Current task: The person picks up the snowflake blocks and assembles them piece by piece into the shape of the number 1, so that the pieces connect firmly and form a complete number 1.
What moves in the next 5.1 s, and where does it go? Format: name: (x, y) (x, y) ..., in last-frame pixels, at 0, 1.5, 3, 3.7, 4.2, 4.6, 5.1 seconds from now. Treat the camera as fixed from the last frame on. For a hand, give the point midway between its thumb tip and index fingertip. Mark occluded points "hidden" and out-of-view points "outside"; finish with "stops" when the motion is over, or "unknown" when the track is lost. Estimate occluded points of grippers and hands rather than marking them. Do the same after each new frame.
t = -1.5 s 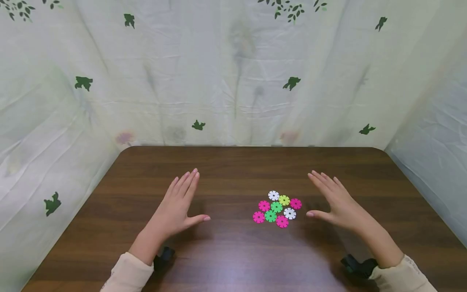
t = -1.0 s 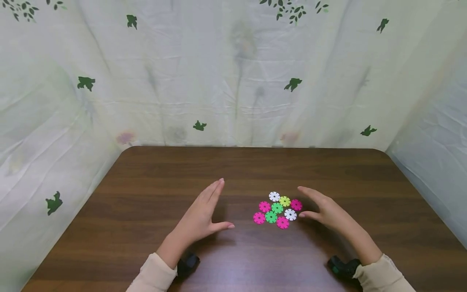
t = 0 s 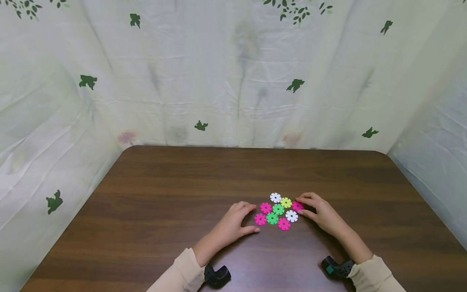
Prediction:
pink snowflake block: (260, 219) (255, 198) (256, 202) (251, 204) (247, 198) stops
pink snowflake block: (298, 206) (270, 193) (264, 198) (260, 203) (255, 197) stops
pink snowflake block: (284, 224) (284, 224) (284, 224) (284, 224) (284, 224) (285, 224) (282, 210)
left hand: (251, 218) (251, 200) (252, 202) (255, 204) (250, 198) stops
right hand: (290, 206) (264, 195) (259, 200) (257, 200) (276, 212) (277, 224) (274, 211)

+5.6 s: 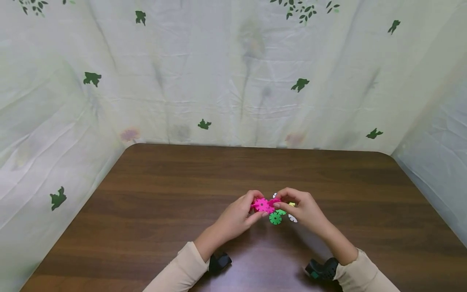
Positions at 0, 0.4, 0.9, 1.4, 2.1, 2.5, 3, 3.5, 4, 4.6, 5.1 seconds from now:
pink snowflake block: (254, 205) (254, 209) (250, 211) (245, 208) (246, 210) (246, 211) (247, 212) (248, 214) hidden hidden hidden
pink snowflake block: (261, 205) (261, 208) (258, 208) (252, 203) (251, 205) (252, 206) (253, 208) (253, 210) hidden hidden hidden
pink snowflake block: (274, 201) (272, 204) (268, 206) (261, 200) (260, 202) (261, 205) (261, 207) (263, 209) (261, 208) (252, 207) (251, 201)
white snowflake block: (293, 217) (293, 217) (293, 217) (293, 217) (294, 214) (285, 206) (275, 203) (273, 206) (271, 205) (263, 203) (259, 199)
right hand: (267, 204) (266, 207) (263, 206) (280, 203) (284, 213) (278, 206) (269, 206) (267, 207) (266, 208) (275, 197) (281, 201)

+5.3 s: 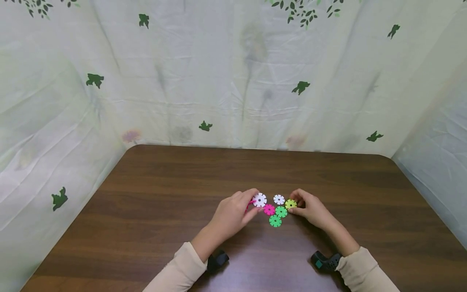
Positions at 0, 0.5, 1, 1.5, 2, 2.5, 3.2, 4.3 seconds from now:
pink snowflake block: (252, 202) (252, 206) (251, 209) (253, 212) (248, 209) (243, 207) (241, 208) hidden
white snowflake block: (260, 200) (260, 204) (261, 206) (262, 210) (260, 212) (247, 200) (245, 202) (254, 212)
yellow snowflake block: (290, 204) (285, 201) (273, 204) (270, 206) (268, 208) (256, 196) (255, 198) (263, 211)
left hand: (253, 201) (256, 205) (257, 208) (258, 211) (262, 210) (250, 197) (251, 199) (259, 212)
right hand: (282, 204) (278, 201) (266, 206) (263, 208) (261, 207) (273, 205) (275, 209) (268, 211)

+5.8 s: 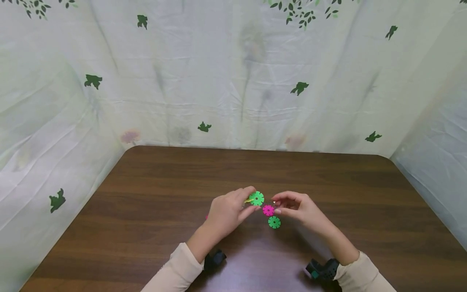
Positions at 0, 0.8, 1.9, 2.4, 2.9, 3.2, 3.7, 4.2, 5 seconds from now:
pink snowflake block: hidden hidden (209, 221) (210, 221) (208, 221) (211, 214) (203, 213) (192, 211) (196, 216)
pink snowflake block: hidden hidden hidden hidden hidden hidden (210, 211) (198, 209) (202, 214)
pink snowflake block: (269, 210) (269, 210) (269, 210) (269, 210) (269, 210) (269, 210) (269, 210) (269, 210) (274, 202)
yellow snowflake block: (247, 201) (241, 198) (253, 210) (253, 209) (252, 210) (247, 207) (239, 203) (231, 199) (237, 206)
green snowflake block: (257, 199) (250, 194) (262, 210) (261, 209) (261, 210) (260, 210) (254, 205) (237, 192) (243, 200)
green snowflake block: (274, 222) (274, 222) (272, 209) (271, 209) (269, 208) (268, 210) (261, 203) (246, 190) (252, 198)
left hand: (250, 200) (244, 196) (256, 211) (256, 211) (255, 212) (260, 209) (255, 204) (241, 192) (246, 199)
right hand: (268, 206) (268, 220) (268, 210) (266, 211) (263, 211) (263, 209) (264, 204) (262, 208) (267, 202)

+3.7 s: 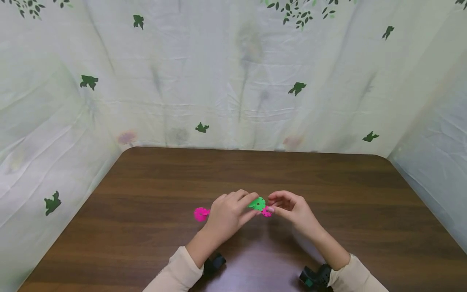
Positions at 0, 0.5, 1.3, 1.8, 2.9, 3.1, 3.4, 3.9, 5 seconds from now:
pink snowflake block: (201, 214) (190, 212) (194, 217) (199, 221) (198, 222) (195, 221) (192, 222) (181, 218) (186, 220)
pink snowflake block: (208, 213) (196, 211) (200, 216) hidden (207, 219) (205, 218) (202, 218) (191, 213) (196, 217)
pink snowflake block: hidden hidden hidden hidden hidden (213, 217) (209, 217) (198, 211) (203, 215)
pink snowflake block: (267, 213) (267, 213) (272, 203) (271, 204) (267, 208) (266, 213) (262, 207) (247, 194) (253, 204)
green snowflake block: (252, 206) (235, 193) (241, 201) (248, 206) hidden hidden hidden hidden hidden
green snowflake block: (259, 204) (244, 191) (250, 199) (256, 206) (258, 210) (259, 213) (255, 209) (238, 197) (246, 205)
left hand: (253, 205) (238, 193) (244, 200) (252, 208) (259, 210) (261, 212) (256, 208) (241, 195) (249, 204)
right hand: (262, 204) (260, 209) (265, 203) (264, 207) (262, 209) (260, 209) (262, 205) (270, 198) (266, 203)

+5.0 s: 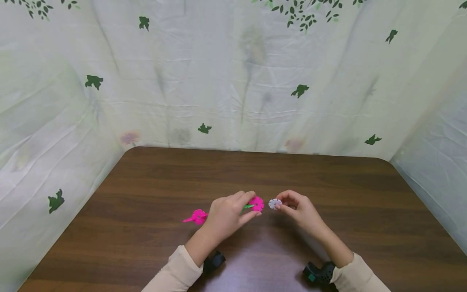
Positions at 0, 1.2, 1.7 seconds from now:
pink snowflake block: (189, 220) (202, 221) (220, 223)
pink snowflake block: (198, 217) (210, 218) (228, 220)
pink snowflake block: (206, 215) hidden (236, 216)
pink snowflake block: (256, 204) (267, 211) (278, 199)
white snowflake block: (275, 204) (278, 210) (289, 197)
green snowflake block: (248, 206) (257, 214) (269, 203)
left hand: (251, 205) (259, 213) (237, 207)
right hand: (269, 204) (261, 210) (272, 198)

